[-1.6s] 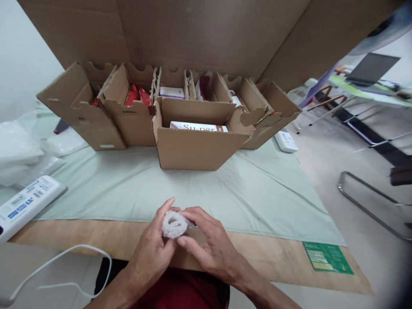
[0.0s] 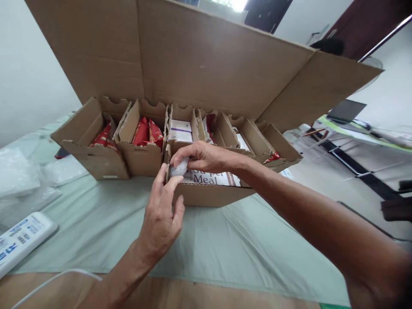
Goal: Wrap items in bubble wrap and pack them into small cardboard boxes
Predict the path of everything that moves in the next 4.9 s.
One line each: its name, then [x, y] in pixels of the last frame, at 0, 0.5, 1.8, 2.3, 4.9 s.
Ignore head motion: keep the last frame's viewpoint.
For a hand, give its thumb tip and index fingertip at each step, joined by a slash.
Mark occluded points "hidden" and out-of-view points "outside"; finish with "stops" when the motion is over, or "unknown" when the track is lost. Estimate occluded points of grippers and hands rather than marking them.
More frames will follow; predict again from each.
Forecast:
bubble wrap piece: [178, 168] [179, 171] [166, 235] [166, 235] hidden
cardboard box with Super Meal carton: [209, 183] [209, 183] [212, 233] [232, 257] [352, 214]
left hand: [177, 195]/[183, 178] [177, 194]/[183, 173] [162, 247]/[162, 208] [160, 271]/[167, 220] [308, 244]/[298, 206]
right hand: [188, 164]/[174, 170] [182, 172]/[173, 177] [254, 243]/[247, 211] [282, 266]/[275, 227] [331, 236]/[322, 221]

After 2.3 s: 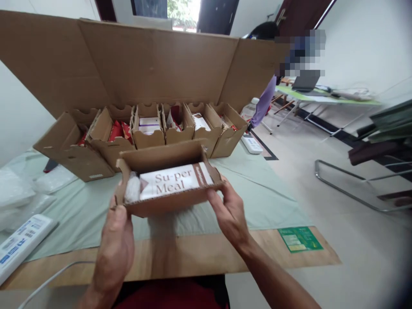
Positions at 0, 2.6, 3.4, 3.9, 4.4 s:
cardboard box with Super Meal carton: [169, 183] [269, 158] [259, 144] [247, 131] [248, 127]
left hand: [123, 198]/[131, 176] [261, 188]/[252, 162] [251, 188]/[246, 168] [249, 187]/[244, 170] [248, 187]/[246, 171]
right hand: [210, 188]/[209, 168] [274, 177]/[272, 170] [271, 158]/[265, 149] [254, 146]/[252, 143] [258, 152]/[262, 146]

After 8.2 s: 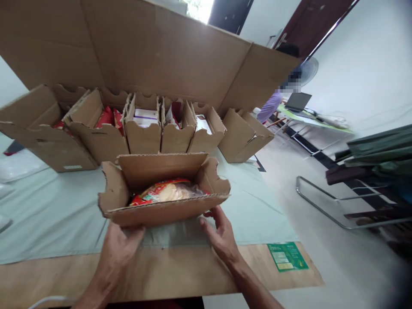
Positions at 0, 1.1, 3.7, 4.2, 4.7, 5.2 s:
cardboard box with red cracker bag: [165, 192] [155, 199] [170, 154] stops
left hand: [144, 219]/[132, 203] [130, 228]/[120, 209] unknown
right hand: [203, 217]/[203, 203] [188, 234]/[189, 217] [195, 188]/[195, 182] [101, 210]/[91, 213] outside outside

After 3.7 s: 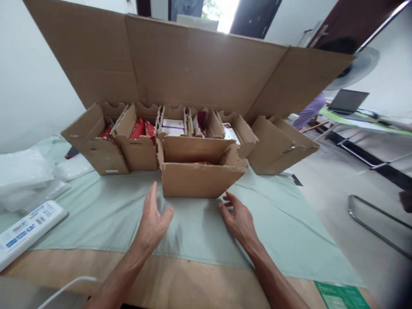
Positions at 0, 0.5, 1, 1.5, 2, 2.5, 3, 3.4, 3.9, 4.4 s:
bubble wrap piece: hidden [20, 164] [20, 164] [14, 157] [90, 186] [171, 238] [190, 222] [187, 220] [187, 233] [190, 239]
right hand: [222, 202]/[221, 195] [134, 214]/[126, 216] [39, 173]/[29, 171] [23, 154]/[18, 155] [105, 175]/[114, 180] [186, 238]/[185, 213] [229, 225]/[231, 212] [211, 219]/[207, 213] [214, 230]/[214, 232] [221, 250]/[218, 254]

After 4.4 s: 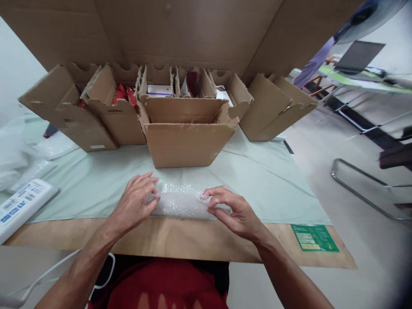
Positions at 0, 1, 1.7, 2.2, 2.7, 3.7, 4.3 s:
bubble wrap piece: [182, 201] [187, 209] [187, 207] [187, 199] [189, 193] [174, 226] [173, 213]
left hand: [155, 194]/[155, 197] [166, 214]/[174, 202] [169, 231]/[173, 207] [153, 222]/[164, 209] [157, 194]/[160, 185] [163, 183]/[169, 171] [159, 242]/[171, 234]
right hand: [210, 206]/[208, 208] [213, 189]/[210, 173] [235, 224]/[218, 216] [227, 202]/[222, 208] [221, 189]/[220, 187] [189, 270]/[175, 255] [190, 248]/[183, 234]

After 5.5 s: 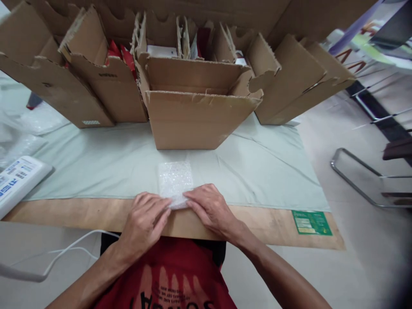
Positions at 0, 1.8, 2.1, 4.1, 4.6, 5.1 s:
cardboard box with red cracker bag: [196, 106] [196, 106] [200, 115] [174, 100] [235, 154] [274, 150]
bubble wrap piece: [176, 185] [293, 134] outside [140, 76] stops
left hand: [166, 208]/[174, 201] [170, 117]/[175, 88] [167, 135]/[181, 131] [144, 113]/[112, 59] [212, 192]/[191, 150] [249, 172]/[244, 150]
right hand: [189, 201]/[182, 197] [301, 143]/[292, 149] [356, 63]/[390, 31] [237, 118]/[246, 79] [302, 157]/[276, 138] unknown

